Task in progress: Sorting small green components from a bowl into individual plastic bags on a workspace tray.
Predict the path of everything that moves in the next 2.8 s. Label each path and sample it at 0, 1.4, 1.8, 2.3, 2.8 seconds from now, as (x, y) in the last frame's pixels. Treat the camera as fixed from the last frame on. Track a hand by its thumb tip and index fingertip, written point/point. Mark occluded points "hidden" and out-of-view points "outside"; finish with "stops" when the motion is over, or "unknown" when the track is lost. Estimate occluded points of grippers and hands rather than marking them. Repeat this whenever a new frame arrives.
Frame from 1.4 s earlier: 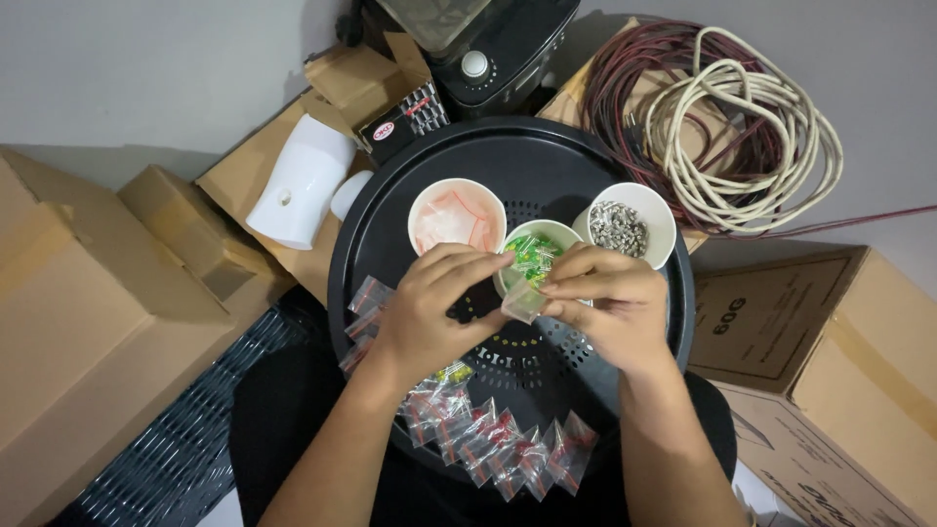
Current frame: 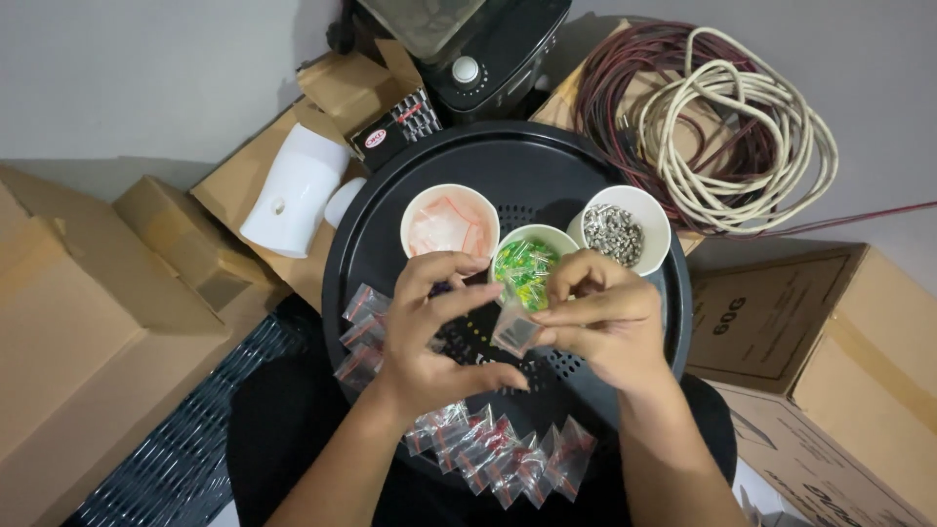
small clear plastic bag: (514, 328) (460, 308) (467, 303) (467, 295) (476, 299)
small yellow-green LED component: hidden hidden hidden (539, 258) (492, 297)
left hand: (534, 382)/(498, 284) (480, 322)/(469, 277) (486, 314)/(477, 274) (492, 312)/(475, 265) (497, 324)/(481, 270)
right hand: (530, 333)/(538, 319) (480, 329)/(469, 328) (476, 328)/(463, 309) (556, 273)/(549, 255) (515, 308)/(500, 286)

